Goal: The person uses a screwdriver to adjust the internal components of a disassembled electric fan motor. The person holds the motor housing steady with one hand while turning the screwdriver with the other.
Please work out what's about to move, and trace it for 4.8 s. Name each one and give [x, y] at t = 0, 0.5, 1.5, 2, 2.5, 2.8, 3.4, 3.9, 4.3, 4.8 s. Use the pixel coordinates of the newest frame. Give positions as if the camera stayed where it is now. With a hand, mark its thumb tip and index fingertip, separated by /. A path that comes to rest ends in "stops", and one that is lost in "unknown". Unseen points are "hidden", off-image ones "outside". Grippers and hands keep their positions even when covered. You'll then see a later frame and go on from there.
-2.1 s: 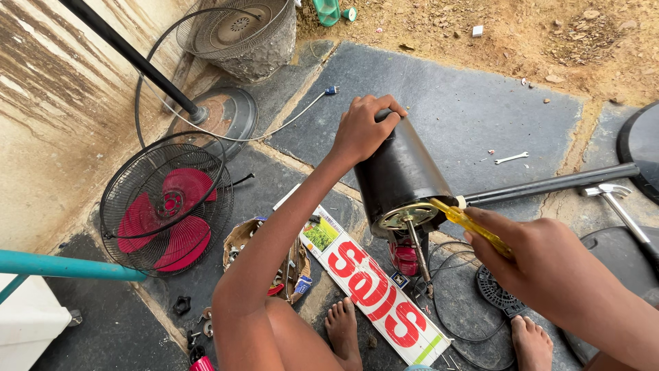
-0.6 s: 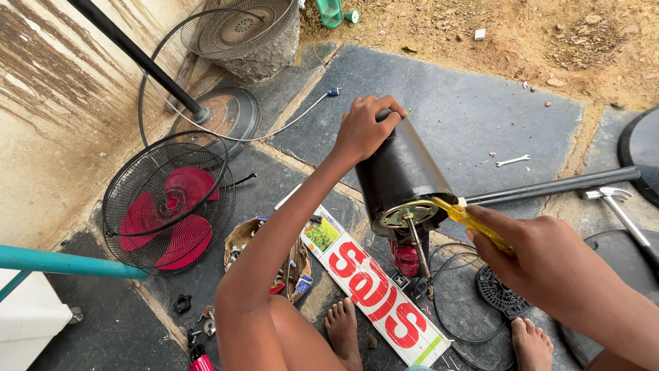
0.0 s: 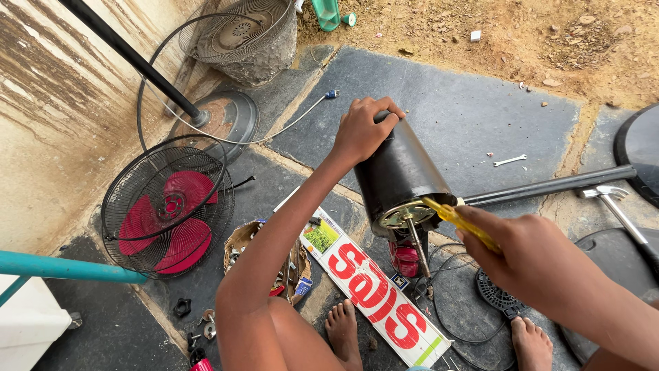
right hand: [461, 243]/[453, 210] [472, 251]/[468, 218] [472, 250]/[469, 221] [470, 247]/[469, 222] [466, 242]/[466, 218] [464, 240]/[466, 214] [476, 247]/[466, 216] [483, 236]/[471, 205] [473, 236]/[465, 210] [477, 241]/[467, 213]

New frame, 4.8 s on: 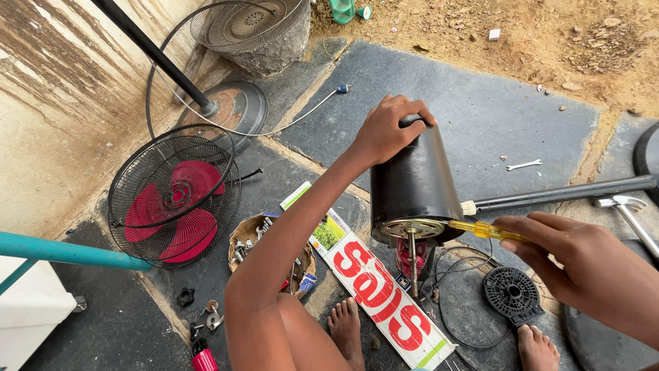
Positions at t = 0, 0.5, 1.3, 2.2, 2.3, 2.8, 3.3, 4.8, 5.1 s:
black fan motor housing: [414, 183] [414, 183] [414, 183] [408, 168] [414, 169] [428, 174] [433, 179] [433, 175] [428, 174]
yellow-handled screwdriver: [487, 231] [488, 232] [488, 231] [469, 249] [455, 247] [458, 238] [458, 251] [487, 226] [486, 218]
left hand: [423, 127]/[429, 125] [427, 126]/[434, 123] [426, 125]/[431, 124] [400, 109]/[405, 111] [405, 109]/[409, 111] [427, 113]/[426, 114] [433, 116]/[433, 118] [428, 115]/[431, 114] [423, 115]/[425, 113]
right hand: [503, 251]/[493, 221] [508, 253]/[494, 220] [511, 254]/[498, 222] [473, 260]/[473, 217] [461, 256]/[461, 197] [466, 247]/[448, 204] [478, 248]/[445, 210] [519, 267]/[488, 223] [518, 263]/[492, 218]

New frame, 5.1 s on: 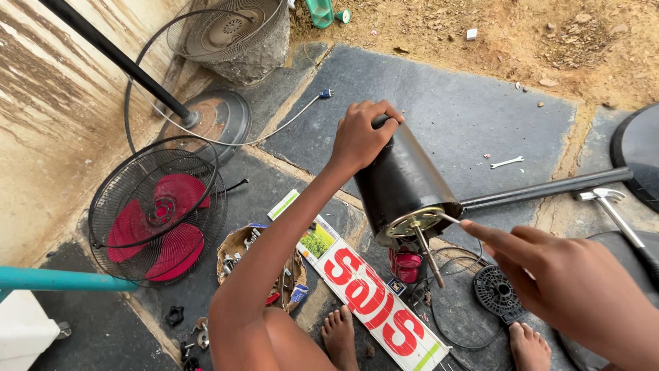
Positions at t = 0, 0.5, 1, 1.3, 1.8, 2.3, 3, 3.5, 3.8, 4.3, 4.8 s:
black fan motor housing: [404, 180] [405, 184] [411, 183] [412, 181] [407, 181] [396, 187] [394, 183] [387, 185] [379, 185] [388, 169] [387, 169]
yellow-handled screwdriver: [459, 223] [471, 249] hidden hidden hidden hidden [454, 223] [450, 220] [448, 218] stops
left hand: [394, 123]/[397, 121] [397, 119]/[406, 123] [404, 114]/[412, 117] [398, 114]/[405, 114] [392, 114]/[399, 116] [381, 121]/[387, 123] [376, 117]/[381, 118] [369, 121]/[371, 119] [362, 116]/[361, 121] [378, 129]/[365, 108] [375, 128]/[362, 109]
right hand: [491, 265]/[464, 222] [485, 267]/[450, 224] [483, 261]/[446, 214] [493, 267]/[459, 226] [487, 265]/[453, 221] [468, 263]/[437, 220] [462, 253]/[433, 215] [456, 230]/[436, 214] [454, 237]/[432, 213] [450, 227]/[431, 190] [447, 230]/[427, 195]

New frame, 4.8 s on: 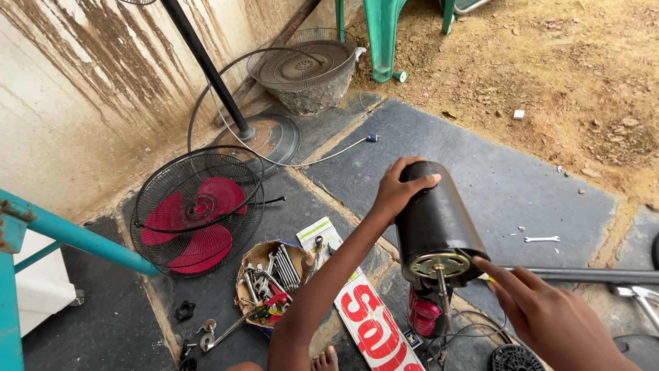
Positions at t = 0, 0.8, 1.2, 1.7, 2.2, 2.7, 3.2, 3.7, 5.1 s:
black fan motor housing: [437, 222] [434, 218] [438, 220] [449, 223] [440, 220] [446, 221] [452, 222] [459, 222] [459, 225]
yellow-handled screwdriver: [490, 279] [487, 259] [491, 264] [499, 275] [490, 260] [494, 263] [506, 285] [506, 277] [505, 277]
left hand: [435, 182]/[422, 162] [432, 177]/[421, 160] [438, 178]/[424, 159] [446, 182]/[429, 161] [435, 178]/[419, 159] [437, 181]/[421, 162] [447, 179]/[430, 159] [453, 180]/[435, 158] [454, 183]/[437, 161]
right hand: [491, 295]/[475, 256] [496, 282]/[476, 243] [497, 282]/[489, 256] [503, 295]/[496, 273] [497, 282]/[491, 259] [498, 282]/[491, 263] [507, 300]/[502, 275] [514, 295]/[502, 267] [511, 296]/[505, 269]

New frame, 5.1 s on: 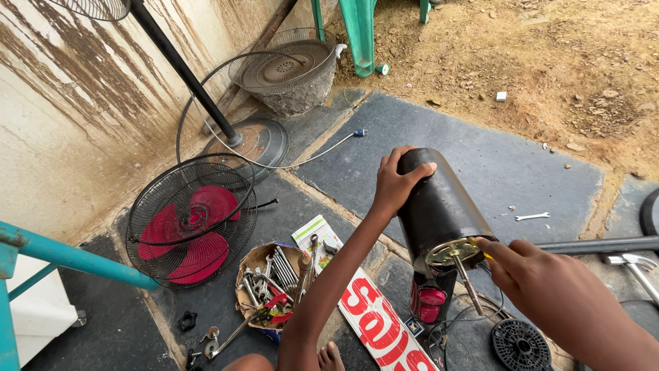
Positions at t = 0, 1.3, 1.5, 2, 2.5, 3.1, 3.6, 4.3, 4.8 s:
yellow-handled screwdriver: [488, 257] [496, 258] [488, 253] [494, 256] [491, 259] [492, 259] [484, 256] [487, 259] [495, 271]
left hand: [433, 169]/[416, 149] [431, 166]/[414, 147] [429, 165]/[412, 146] [429, 163]/[412, 145] [429, 166]/[413, 146] [432, 167]/[415, 147] [429, 168]/[414, 147] [430, 166]/[413, 145] [419, 162]/[403, 144]

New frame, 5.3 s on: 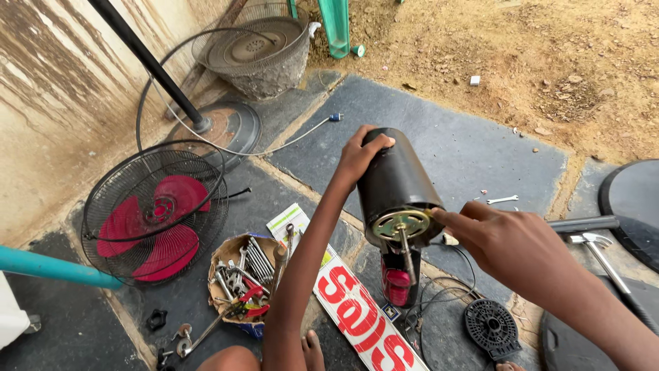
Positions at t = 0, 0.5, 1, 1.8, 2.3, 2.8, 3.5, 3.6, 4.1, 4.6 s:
black fan motor housing: [396, 185] [394, 190] [400, 191] [407, 190] [409, 190] [403, 189] [405, 196] [406, 196] [402, 191] [399, 192]
yellow-handled screwdriver: [446, 226] [438, 224] [436, 225] [461, 231] [464, 232] [463, 235] [450, 240] [459, 243] [459, 238] [451, 238]
left hand: [389, 141]/[381, 131] [388, 144]/[384, 137] [392, 142]/[383, 141] [394, 139]/[383, 142] [393, 138]/[382, 145] [384, 139]/[376, 143] [388, 143]/[378, 146] [388, 143]/[378, 146] [384, 141]/[374, 144] [379, 141]/[370, 146]
right hand: [451, 238]/[430, 210] [459, 244]/[431, 212] [470, 239]/[430, 213] [483, 255]/[441, 215] [495, 259]/[453, 220] [494, 263]/[453, 226] [474, 265]/[435, 226] [490, 272]/[446, 233] [482, 268]/[443, 228] [474, 262]/[436, 226]

